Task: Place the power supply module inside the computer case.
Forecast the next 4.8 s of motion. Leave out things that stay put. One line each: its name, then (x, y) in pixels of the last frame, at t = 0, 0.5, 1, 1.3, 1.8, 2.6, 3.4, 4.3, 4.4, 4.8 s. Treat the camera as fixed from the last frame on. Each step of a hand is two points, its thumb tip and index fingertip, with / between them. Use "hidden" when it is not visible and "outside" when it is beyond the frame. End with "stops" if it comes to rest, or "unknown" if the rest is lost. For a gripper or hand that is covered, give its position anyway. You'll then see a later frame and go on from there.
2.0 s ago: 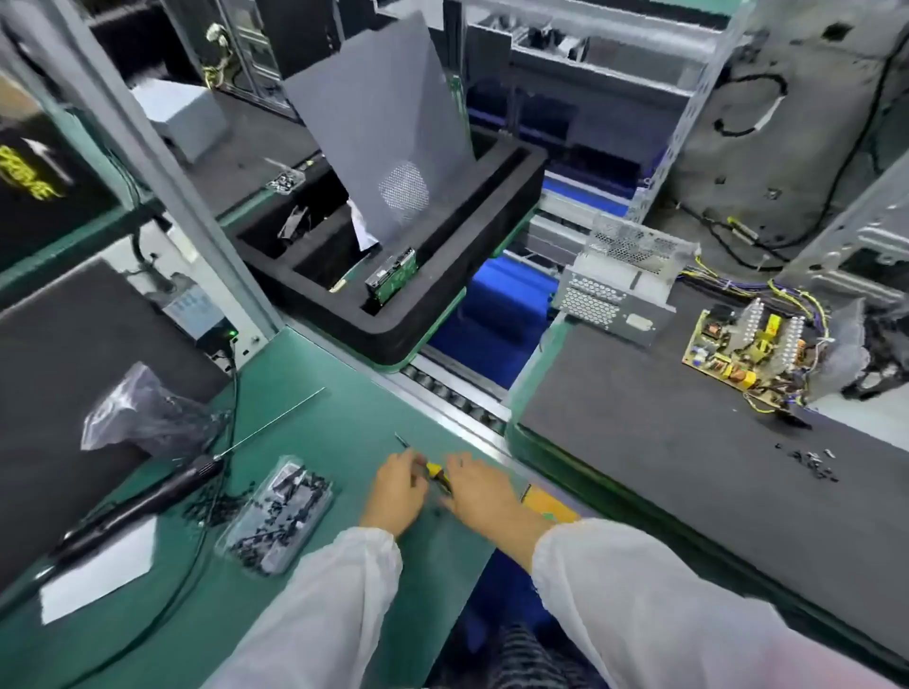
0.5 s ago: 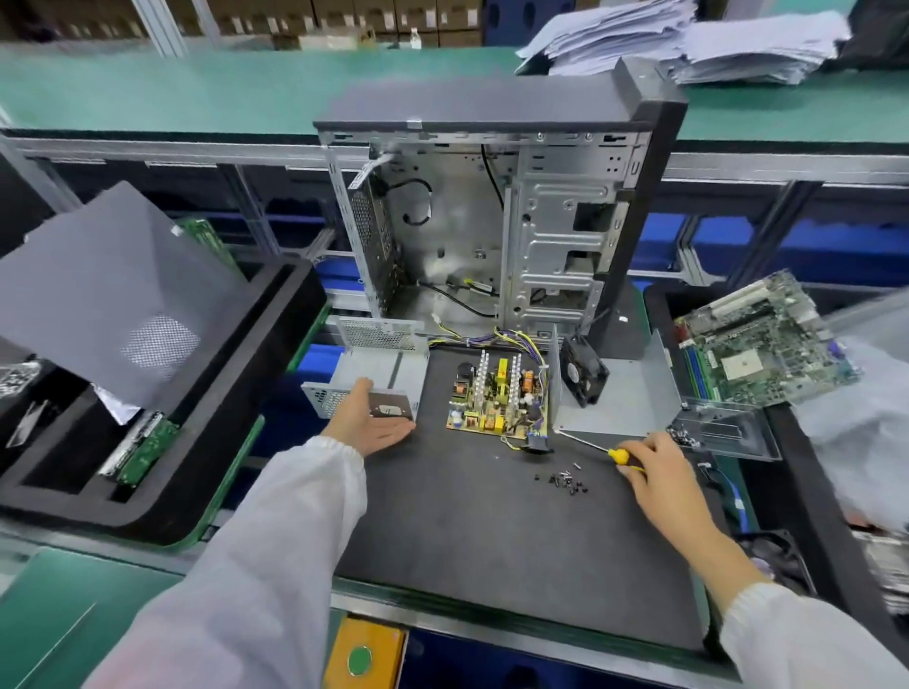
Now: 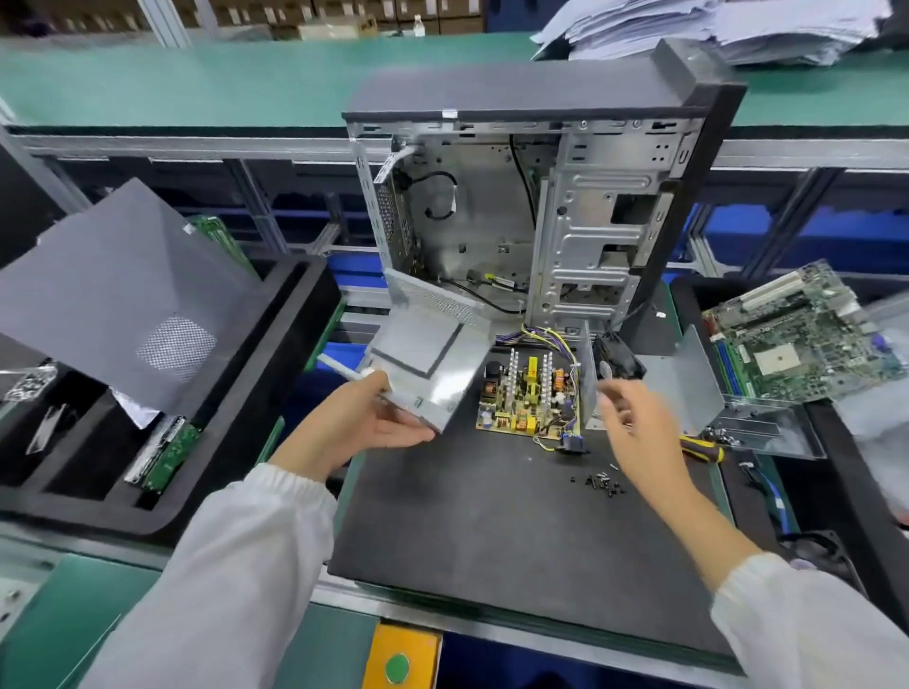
silver metal power supply housing tray: (419, 352) (464, 447) (461, 469) (471, 495) (487, 497) (490, 489) (514, 476) (511, 469) (513, 468) (521, 470)
power supply circuit board with wires: (530, 398) (530, 398) (530, 398) (530, 398) (523, 397) (504, 404) (501, 450) (509, 453) stops
left hand: (395, 389)/(416, 394) (408, 456)/(427, 487) (391, 449)/(388, 490) (442, 458)/(445, 450) (459, 433)/(450, 445) (442, 415)/(437, 436) (435, 419)/(453, 416) (461, 410)/(467, 423) (456, 411)/(467, 421) (457, 422)/(464, 417)
right hand: (598, 399)/(593, 387) (509, 387)/(510, 387) (500, 416)/(481, 417) (491, 442)/(460, 435) (533, 376)/(556, 377) (530, 371)/(543, 368) (515, 420)/(522, 414) (518, 362)/(526, 376) (553, 359)/(551, 371) (574, 365)/(583, 375)

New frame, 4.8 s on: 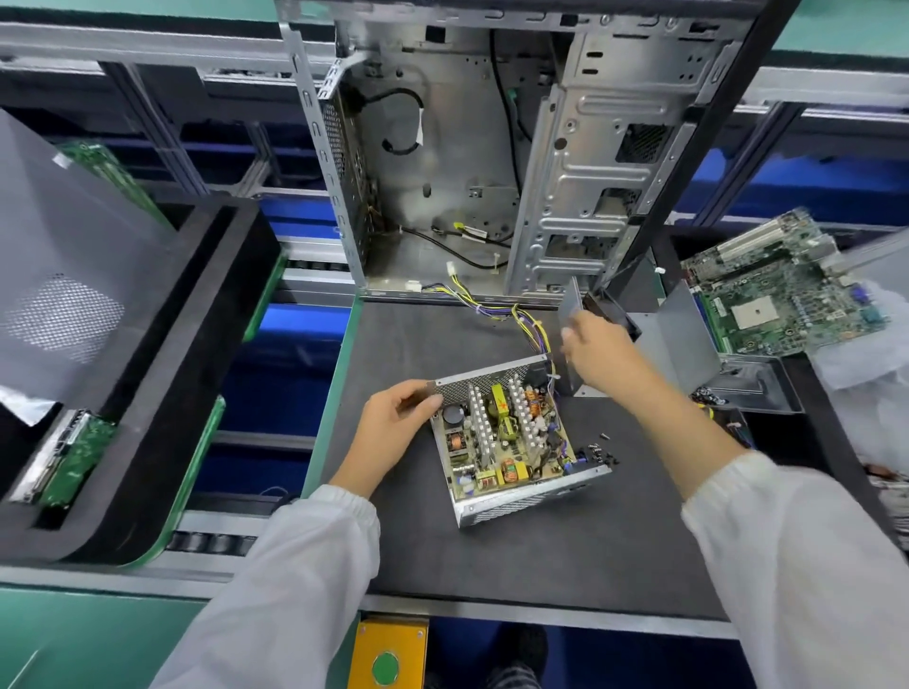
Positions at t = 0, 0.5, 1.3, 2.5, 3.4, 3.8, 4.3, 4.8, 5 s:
small screw: hidden hidden hidden hidden hidden hidden hidden (621, 430) (573, 368)
left hand: (436, 398)/(444, 392) (425, 404)/(437, 391) (427, 404)/(439, 390) (436, 419)/(440, 398) (443, 425)/(446, 399) (444, 422)/(445, 399) (401, 402)/(425, 379) (500, 368)/(528, 361) (571, 364)/(581, 388)
right hand: (567, 330)/(574, 339) (505, 415)/(528, 415) (518, 417)/(534, 430) (522, 410)/(535, 419) (527, 408)/(533, 417) (535, 417)/(527, 411) (626, 465)/(630, 457) (620, 428)/(623, 431) (577, 378)/(581, 377)

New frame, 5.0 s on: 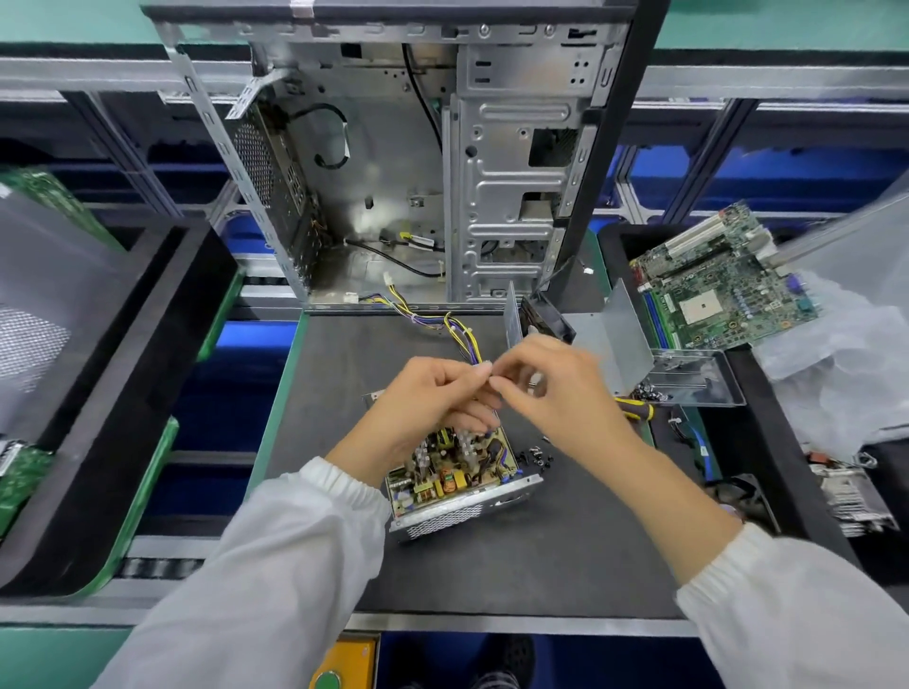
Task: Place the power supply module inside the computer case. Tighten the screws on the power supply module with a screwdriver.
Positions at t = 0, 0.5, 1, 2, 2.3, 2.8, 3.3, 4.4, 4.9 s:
yellow and black screwdriver: (625, 403) (589, 399) (516, 363) (478, 358) (470, 362) (422, 350) (389, 374) (388, 384) (391, 386)
small screw: (490, 372) (425, 357) (421, 357) (385, 355) (377, 358) (350, 386) (325, 420) hidden hidden
left hand: (488, 369)/(502, 392) (419, 365)/(434, 352) (418, 371)/(426, 361) (379, 360)/(386, 350) (370, 362)/(378, 353) (337, 393)/(352, 386) (346, 446)/(346, 431) (413, 475)/(380, 418) (411, 476)/(391, 451)
right hand: (493, 383)/(496, 381) (580, 407)/(591, 390) (508, 364)/(496, 372) (465, 353)/(453, 362) (459, 385)/(448, 354) (407, 352)/(409, 340) (354, 371)/(350, 365) (348, 377)/(349, 375) (349, 379)/(350, 375)

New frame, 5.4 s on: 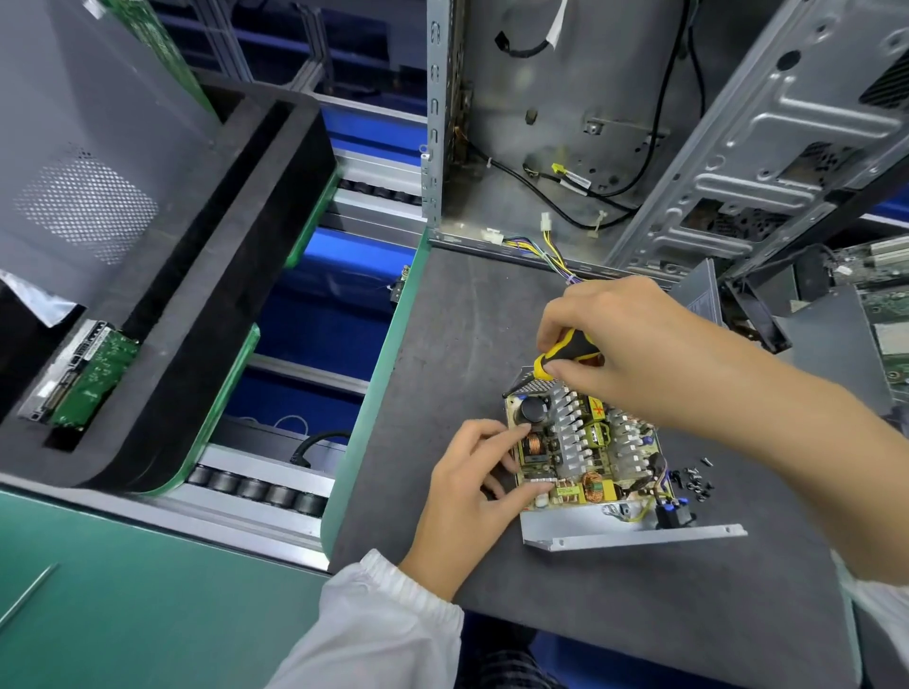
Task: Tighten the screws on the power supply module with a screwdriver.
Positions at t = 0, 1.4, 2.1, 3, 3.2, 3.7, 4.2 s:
yellow and black screwdriver: (550, 364) (569, 353) (574, 348) (565, 358) (564, 358) (574, 358) (576, 358)
left hand: (546, 479)/(529, 422) (535, 442)/(521, 398) (541, 410)/(546, 369) (564, 401)/(548, 379) (563, 405)/(515, 373) (556, 406)/(538, 389) (558, 407)/(522, 389)
right hand: (536, 356)/(532, 350) (564, 351)/(561, 344) (567, 345)/(569, 343) (555, 348)/(548, 337) (558, 348)/(551, 337) (567, 348)/(561, 338) (570, 350)/(566, 344)

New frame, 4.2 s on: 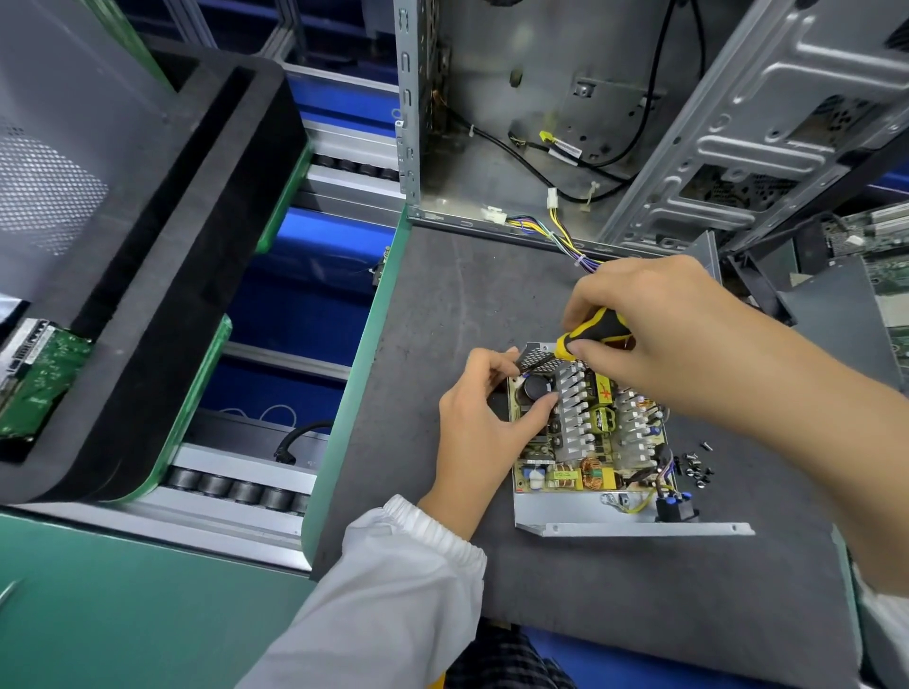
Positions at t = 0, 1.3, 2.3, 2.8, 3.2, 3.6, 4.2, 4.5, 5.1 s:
left hand: (551, 395)/(512, 377) (553, 393)/(503, 378) (504, 390)/(507, 377) (498, 383)/(505, 378) (500, 388)/(509, 379) (513, 396)/(498, 365) (505, 386)/(504, 379) (507, 390)/(509, 378) (501, 386)/(498, 389)
right hand: (564, 336)/(559, 330) (561, 339)/(558, 336) (585, 328)/(585, 323) (581, 330)/(583, 322) (568, 319)/(582, 321) (572, 330)/(585, 329) (550, 329)/(562, 327) (557, 334)/(570, 332) (539, 328)/(567, 332)

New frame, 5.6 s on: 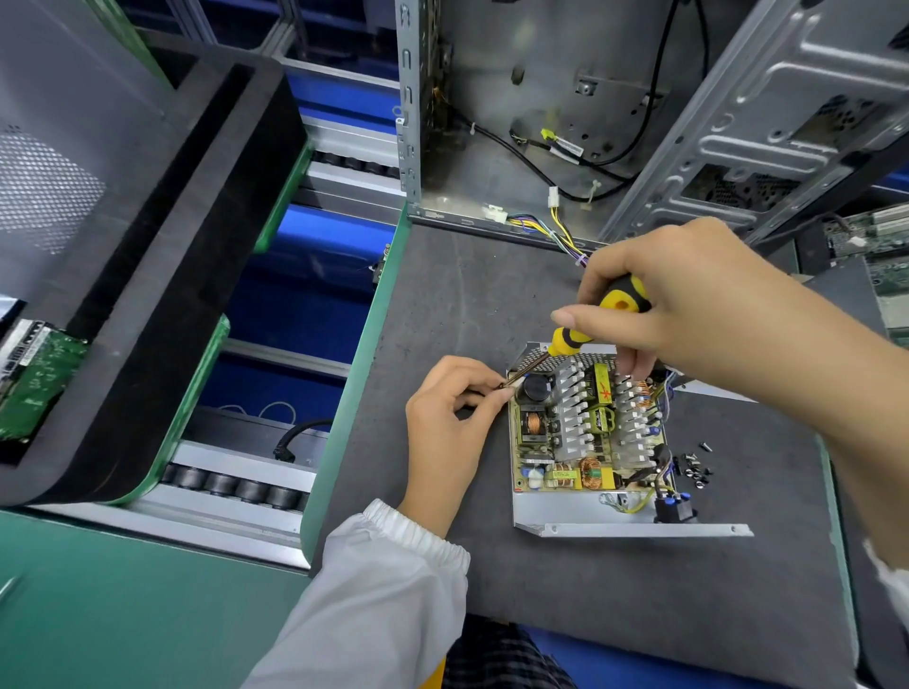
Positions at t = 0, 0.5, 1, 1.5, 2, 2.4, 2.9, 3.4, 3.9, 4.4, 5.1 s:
yellow and black screwdriver: (570, 338) (568, 339) (575, 335) (565, 342) (562, 345) (561, 346) (558, 346) (555, 346) (552, 347) (557, 345) (547, 350)
left hand: (506, 389)/(500, 387) (501, 387)/(500, 382) (512, 391)/(501, 371) (508, 391)/(502, 364) (509, 392)/(502, 366) (509, 392)/(505, 377) (509, 390)/(510, 379) (508, 390)/(510, 377) stops
right hand: (550, 313)/(587, 329) (561, 332)/(584, 328) (566, 325)/(591, 324) (546, 337)/(564, 332) (542, 335)/(558, 329) (541, 335)/(558, 329) (539, 333)/(559, 330) (534, 336)/(552, 334) (521, 333)/(559, 326) (528, 320)/(555, 324) (519, 330)/(545, 329)

